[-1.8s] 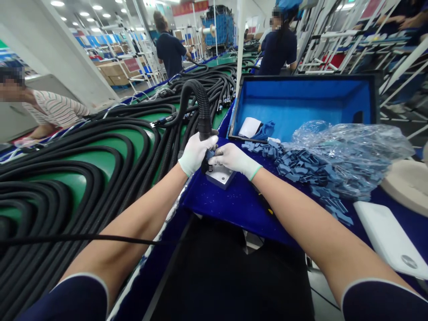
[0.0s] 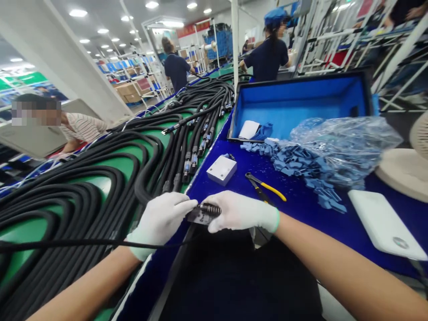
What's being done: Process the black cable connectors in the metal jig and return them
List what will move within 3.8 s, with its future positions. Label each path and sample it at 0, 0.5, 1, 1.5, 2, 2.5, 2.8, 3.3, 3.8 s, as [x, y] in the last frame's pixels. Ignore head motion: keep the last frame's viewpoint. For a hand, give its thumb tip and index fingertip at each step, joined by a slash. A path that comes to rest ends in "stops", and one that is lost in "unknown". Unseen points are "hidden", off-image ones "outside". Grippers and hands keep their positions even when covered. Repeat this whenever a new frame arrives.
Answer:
black corrugated hose with connector: [175, 210] [191, 192] [195, 191] [195, 186] [201, 181] [208, 191] [211, 189] [185, 171] [199, 134]
yellow-handled cutting pliers: [263, 189] [241, 182] [232, 184] [231, 184] [247, 176] [278, 189] stops
left hand: [185, 208]/[194, 202] [211, 175]/[211, 169] [216, 177]/[215, 170] [225, 165]/[226, 161] [227, 160]/[228, 157] [235, 190]/[246, 187] [237, 192]/[245, 169] [196, 161]/[198, 163] [215, 134]/[212, 134]
right hand: [215, 221]/[217, 209] [252, 195]/[247, 195] [235, 198]/[228, 200] [237, 195]/[236, 192] [249, 193]/[246, 186] [237, 201]/[235, 171] [243, 201]/[238, 171] [268, 179]/[266, 178] [289, 178]/[287, 175]

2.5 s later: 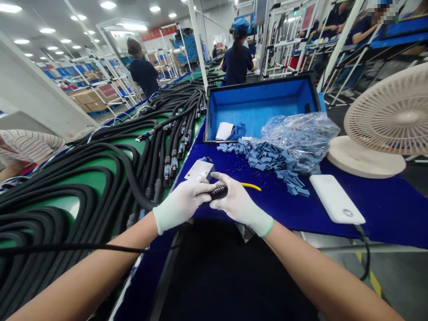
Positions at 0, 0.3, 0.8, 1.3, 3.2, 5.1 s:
black corrugated hose with connector: [184, 200] [188, 197] [157, 183] [170, 143] [133, 213] hidden
black corrugated hose with connector: hidden hidden hidden hidden [61, 236] [162, 207]
small blue plastic clip: hidden hidden hidden [257, 165] [124, 221] hidden
left hand: [210, 194]/[222, 189] [213, 196]/[220, 172] [168, 172]/[171, 173] [187, 141]/[184, 141] [85, 213]/[85, 212] [184, 186]/[187, 179]
right hand: [214, 205]/[210, 175] [220, 203]/[213, 175] [242, 178]/[242, 177] [262, 173]/[261, 171] [171, 191]/[168, 182] unknown

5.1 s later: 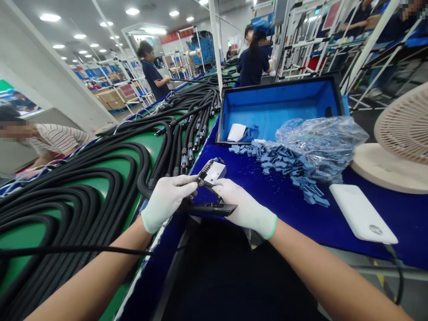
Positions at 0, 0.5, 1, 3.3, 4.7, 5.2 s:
black corrugated hose with connector: [175, 204] [178, 198] [181, 195] [194, 143] [127, 223] hidden
black corrugated hose with connector: hidden hidden hidden hidden [81, 254] [106, 193]
yellow-handled cutting pliers: hidden [218, 189] [226, 189] [245, 193] stops
small blue plastic clip: hidden hidden hidden [243, 167] [121, 250] hidden
left hand: [197, 185]/[200, 178] [205, 173]/[210, 167] [210, 170]/[211, 170] [205, 143]/[201, 144] [101, 233]/[101, 233] [102, 174]/[100, 174]

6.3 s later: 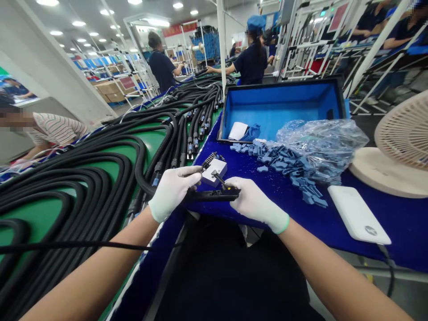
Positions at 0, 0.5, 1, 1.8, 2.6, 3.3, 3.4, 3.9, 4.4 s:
black corrugated hose with connector: [181, 193] [184, 196] [184, 189] [194, 186] [189, 188] [191, 137] stops
yellow-handled cutting pliers: [225, 185] [223, 191] [222, 187] [248, 192] stops
small blue plastic clip: hidden hidden hidden hidden hidden [264, 159] [262, 159] [209, 155] [200, 155]
left hand: [203, 174]/[203, 169] [205, 178]/[208, 174] [214, 169]/[215, 165] [219, 191]/[226, 188] unknown
right hand: [235, 198]/[226, 194] [225, 197]/[219, 198] [230, 194]/[228, 194] [223, 202]/[222, 183] [224, 206]/[221, 189] [266, 165]/[265, 160] [264, 165]/[262, 156] [206, 161]/[209, 163] [199, 161]/[206, 165]

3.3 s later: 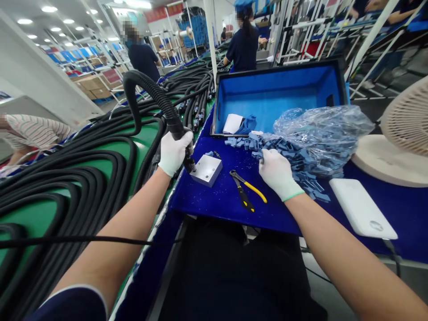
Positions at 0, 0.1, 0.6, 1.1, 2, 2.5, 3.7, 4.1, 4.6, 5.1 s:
black corrugated hose with connector: [179, 136] [179, 137] [180, 138] [180, 136] [99, 237] hidden hidden hidden hidden hidden
black corrugated hose with connector: hidden hidden hidden hidden [19, 252] [90, 207] [176, 193] [179, 190] [187, 188] [190, 185]
yellow-handled cutting pliers: [246, 189] [246, 189] [246, 189] [246, 189] [246, 189] [246, 189] [219, 191] [222, 193] [225, 187] [227, 187]
small blue plastic clip: [261, 155] [258, 155] [200, 155] [190, 155] [85, 269] hidden hidden hidden hidden hidden
left hand: [193, 135]/[191, 134] [194, 136]/[191, 137] [193, 141]/[192, 137] [190, 135]/[189, 136] [20, 221]/[26, 221] unknown
right hand: [263, 160]/[262, 154] [261, 161]/[259, 151] [198, 160]/[201, 163] [190, 162]/[199, 164] [141, 240]/[126, 222] [152, 232]/[142, 215] [228, 198]/[214, 196] [226, 195]/[217, 190] [222, 186]/[222, 189] [224, 188]/[223, 188]

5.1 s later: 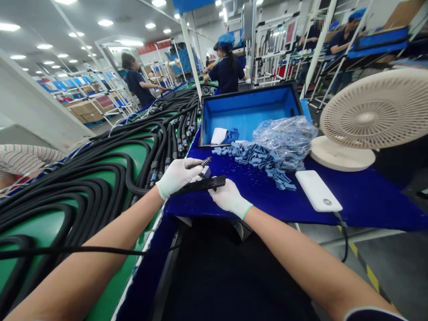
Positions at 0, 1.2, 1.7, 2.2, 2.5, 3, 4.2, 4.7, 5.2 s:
black corrugated hose with connector: [182, 186] [179, 194] [184, 188] [159, 156] [171, 148] [170, 150] [104, 246] stops
black corrugated hose with connector: hidden hidden hidden hidden hidden hidden outside outside [105, 227]
yellow-handled cutting pliers: [213, 185] [237, 190] stops
small blue plastic clip: hidden hidden hidden [232, 158] [235, 158] [197, 169] [85, 269] stops
left hand: [203, 167]/[205, 164] [203, 189]/[205, 164] unknown
right hand: [211, 188]/[211, 189] [208, 198]/[206, 180] [209, 206]/[213, 192] [238, 163]/[241, 161] [238, 165]/[238, 159] [200, 174]/[196, 174] [189, 176]/[190, 175] [187, 179]/[187, 178] [152, 252]/[145, 230]

